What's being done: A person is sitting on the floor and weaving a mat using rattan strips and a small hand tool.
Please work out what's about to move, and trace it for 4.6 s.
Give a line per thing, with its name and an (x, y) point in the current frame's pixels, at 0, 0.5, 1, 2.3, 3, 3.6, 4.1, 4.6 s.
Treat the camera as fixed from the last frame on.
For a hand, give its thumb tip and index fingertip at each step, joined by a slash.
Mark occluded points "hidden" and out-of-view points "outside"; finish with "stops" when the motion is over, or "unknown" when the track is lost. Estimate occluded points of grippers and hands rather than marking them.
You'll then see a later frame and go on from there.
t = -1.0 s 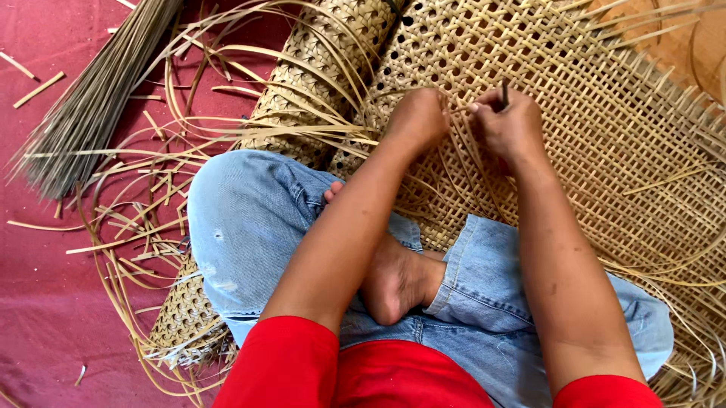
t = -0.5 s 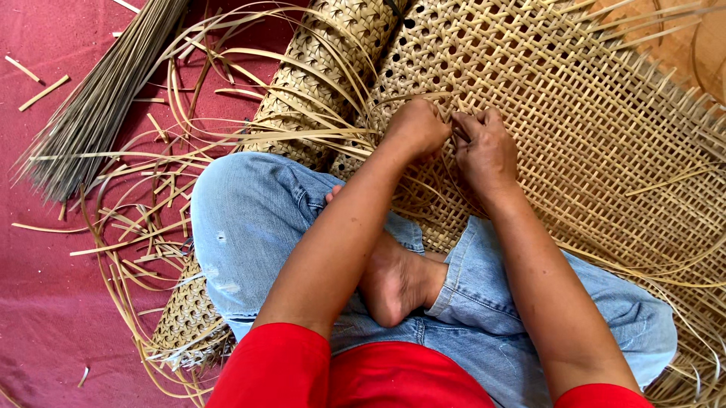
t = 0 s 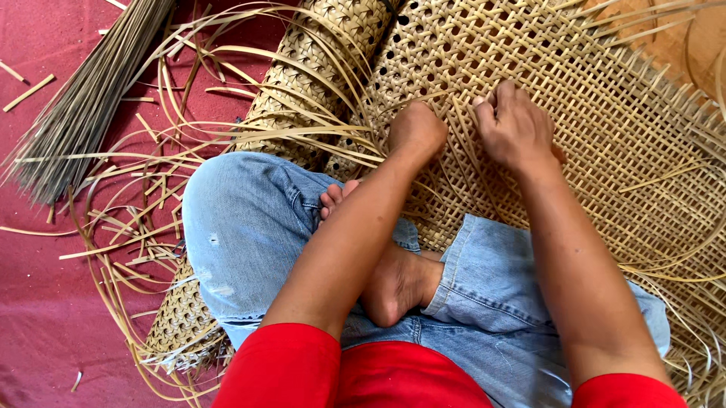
red-handled weaving tool: (533, 136) (539, 81) (550, 63) (718, 102) (502, 91) (494, 126) (570, 102) (580, 77)
thin rattan strip: (440, 97) (436, 95) (442, 92) (599, 80) hidden hidden hidden hidden
thin rattan strip: hidden hidden hidden hidden (466, 104) (467, 115) (468, 105) (469, 88)
left hand: (438, 128)/(435, 133) (437, 131)/(436, 139) (433, 131)/(439, 135) (486, 118)/(499, 90) (462, 120)/(461, 127) (467, 127)/(459, 136) (464, 115)/(461, 135) (462, 106)/(464, 127)
right hand: (475, 110)/(492, 110) (468, 93)/(481, 90) (473, 89)/(476, 86) (693, 27)/(690, 45) (475, 95)/(478, 94) (473, 126)/(467, 107) (499, 88)/(508, 94) (494, 86)/(509, 80)

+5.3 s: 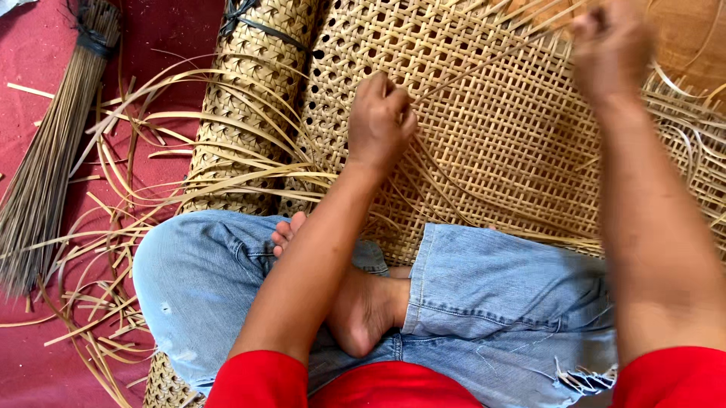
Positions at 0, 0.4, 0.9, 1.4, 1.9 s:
red-handled weaving tool: hidden hidden (440, 99) (452, 84) (513, 96)
left hand: (416, 109)/(409, 111) (440, 129)/(440, 104) (416, 136)/(410, 144) (417, 135)/(415, 141) (417, 126)/(414, 139)

